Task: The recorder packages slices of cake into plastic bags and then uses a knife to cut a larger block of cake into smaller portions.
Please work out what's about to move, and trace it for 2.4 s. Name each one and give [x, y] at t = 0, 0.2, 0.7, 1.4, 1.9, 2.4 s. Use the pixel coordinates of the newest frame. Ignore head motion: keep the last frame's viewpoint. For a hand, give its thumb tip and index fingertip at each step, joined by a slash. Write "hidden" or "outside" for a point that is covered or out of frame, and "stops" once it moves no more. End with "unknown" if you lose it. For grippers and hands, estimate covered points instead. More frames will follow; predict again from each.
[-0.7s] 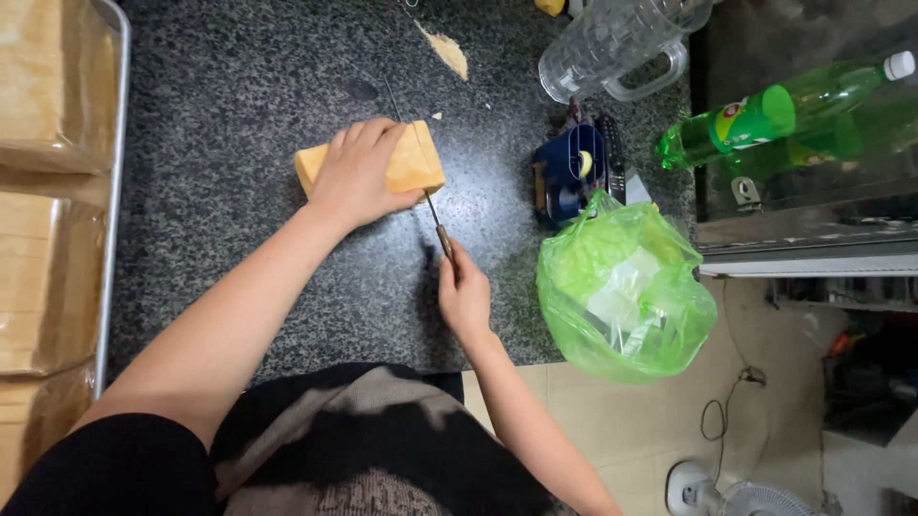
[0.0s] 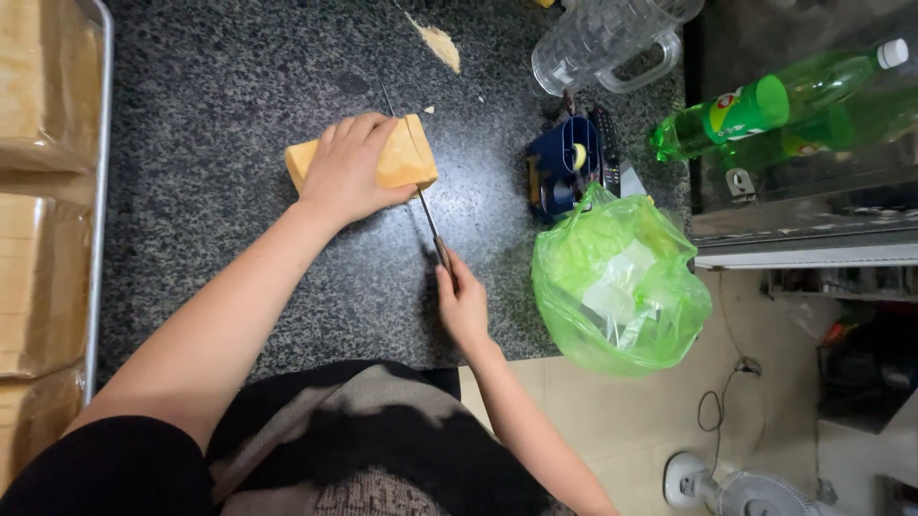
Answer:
long knife with wooden handle: [426, 209] [427, 210] [435, 240] [443, 265] [434, 234] [427, 214]
right hand: [441, 269]/[446, 250] [441, 271]/[447, 251] [448, 296]/[452, 275] [455, 316]/[457, 294] [450, 291]/[451, 267] [441, 266]/[445, 245]

